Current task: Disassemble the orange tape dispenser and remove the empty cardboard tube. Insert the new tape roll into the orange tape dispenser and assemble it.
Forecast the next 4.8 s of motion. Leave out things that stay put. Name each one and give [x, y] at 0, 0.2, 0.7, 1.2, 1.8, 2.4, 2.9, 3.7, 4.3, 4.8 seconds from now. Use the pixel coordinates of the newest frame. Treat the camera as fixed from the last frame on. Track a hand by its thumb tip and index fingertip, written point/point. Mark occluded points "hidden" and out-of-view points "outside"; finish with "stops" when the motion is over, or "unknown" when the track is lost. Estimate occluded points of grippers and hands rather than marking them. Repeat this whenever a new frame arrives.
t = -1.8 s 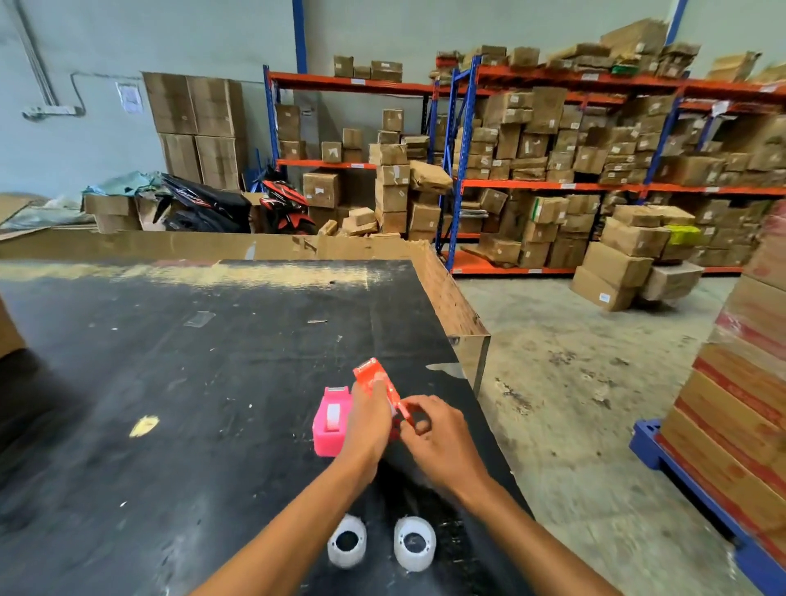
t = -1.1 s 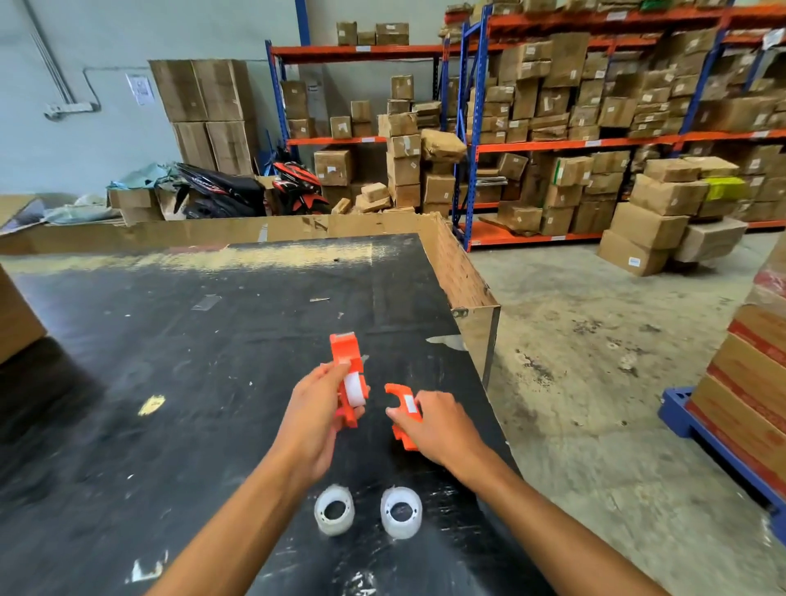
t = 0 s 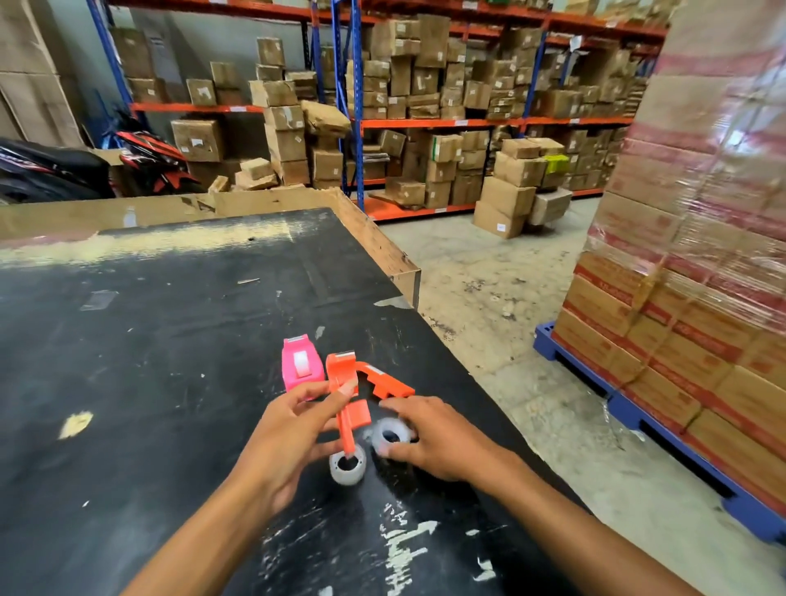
orange tape dispenser body: [348, 403] [325, 400] [299, 390] [320, 386] [352, 389] [329, 374] [302, 365] [335, 350] [352, 367] [367, 400]
orange dispenser side cover: [386, 382] [386, 382] [386, 382] [370, 377] [391, 369] [359, 371] [324, 367] [355, 349] [381, 371] [394, 399]
clear tape roll: [391, 436] [356, 405] [318, 395] [337, 391] [363, 398] [338, 386] [316, 371] [348, 361] [373, 372] [384, 409]
left hand: [354, 388]/[354, 385] [333, 387]/[334, 387] [303, 382]/[315, 381] [319, 374]/[326, 377] [353, 373]/[364, 378] [322, 355]/[344, 355] [288, 346]/[310, 348] [327, 344]/[325, 320] [346, 356]/[339, 340] [361, 388]/[349, 364]
right hand: [376, 449]/[369, 410] [353, 410]/[351, 372] [332, 360]/[331, 356] [369, 394]/[371, 367] [380, 393]/[367, 358] [352, 378]/[331, 376] [323, 365]/[309, 347] [339, 350]/[328, 333] [364, 371]/[360, 357] [372, 342]/[370, 344]

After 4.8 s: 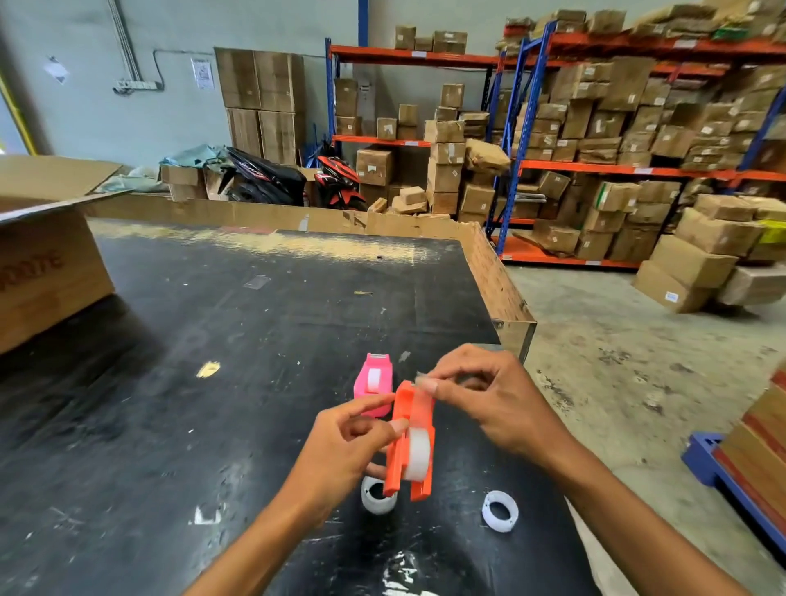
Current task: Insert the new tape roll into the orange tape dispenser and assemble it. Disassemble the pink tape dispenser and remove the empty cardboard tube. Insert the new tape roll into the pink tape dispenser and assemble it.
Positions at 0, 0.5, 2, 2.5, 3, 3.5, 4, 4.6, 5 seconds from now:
orange tape dispenser body: [407, 437] [414, 438] [429, 379] [421, 376] stops
orange dispenser side cover: [426, 447] [434, 446] [442, 386] [434, 385] stops
empty white cardboard tube: [373, 379] [373, 379] [373, 379] [372, 378] [384, 368] [358, 401] [410, 429] [427, 471] [436, 497]
clear tape roll: [418, 453] [423, 459] [432, 383] stops
clear tape roll: [378, 494] [378, 494] [378, 494] [378, 494] [378, 494] [378, 494] [378, 494] [378, 488] [347, 412]
small clear plastic spool: hidden hidden hidden hidden [386, 369] [355, 401] [375, 431] [352, 431] [333, 414]
left hand: [402, 424]/[401, 396] [416, 432]/[419, 388] [420, 380]/[431, 388] [380, 400]/[377, 387] [369, 403]/[361, 355] [360, 394]/[370, 404] [371, 425]/[382, 425] [345, 421]/[356, 422] [332, 410]/[340, 404]
right hand: [418, 382]/[418, 383] [428, 383]/[431, 390] [440, 366]/[443, 390] [380, 390]/[381, 384] [374, 383]/[378, 369] [346, 414]/[339, 399] [392, 444]/[392, 439] [353, 488]/[376, 451] [347, 416]/[352, 373]

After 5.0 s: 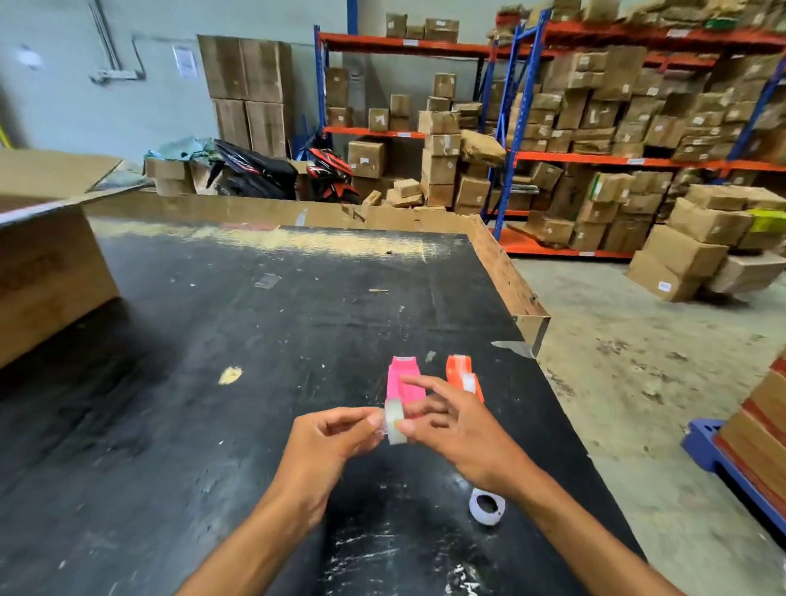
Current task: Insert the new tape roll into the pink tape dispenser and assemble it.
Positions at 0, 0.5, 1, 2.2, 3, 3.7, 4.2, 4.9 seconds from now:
clear tape roll: [395, 420] [415, 407] [418, 380] [401, 383] [412, 381] stops
left hand: [381, 419]/[387, 411] [407, 403]/[438, 394] [405, 389]/[447, 387] [402, 396]/[406, 375] [402, 396]/[398, 373] [402, 395]/[406, 368] [414, 385]/[397, 340] [515, 533]/[517, 473]
right hand: [399, 426]/[397, 379] [421, 415]/[413, 394] [411, 395]/[412, 383] [395, 381]/[401, 381] [411, 343]/[403, 345] [409, 355]/[400, 356] [427, 338]/[423, 343] [549, 530]/[549, 483]

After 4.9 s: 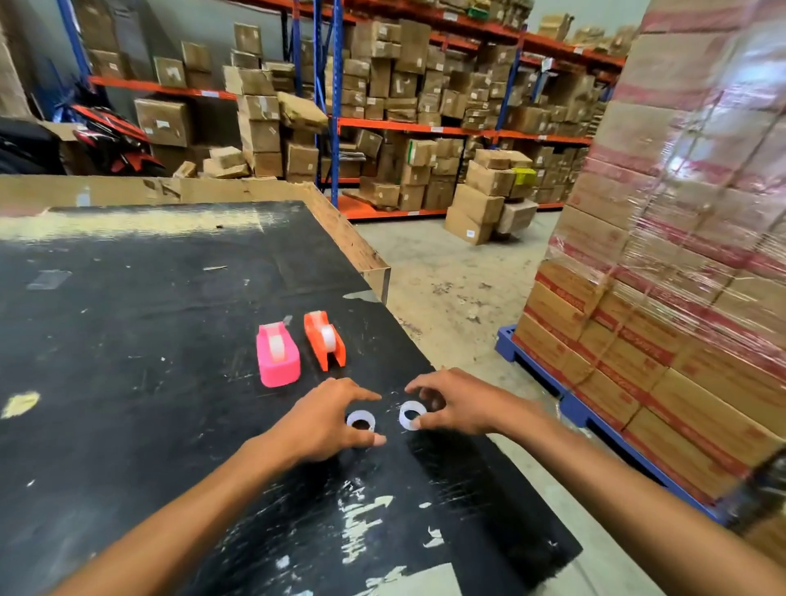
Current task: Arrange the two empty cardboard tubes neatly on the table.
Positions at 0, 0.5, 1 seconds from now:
empty white cardboard tube: [413, 415] [295, 406] [221, 382]
empty white cardboard tube: [360, 424] [225, 416] [152, 399]
left hand: [385, 437]/[381, 393] [233, 423]/[230, 392] [157, 402]/[154, 371]
right hand: [410, 424]/[406, 392] [278, 415]/[279, 387] [213, 379]/[215, 364]

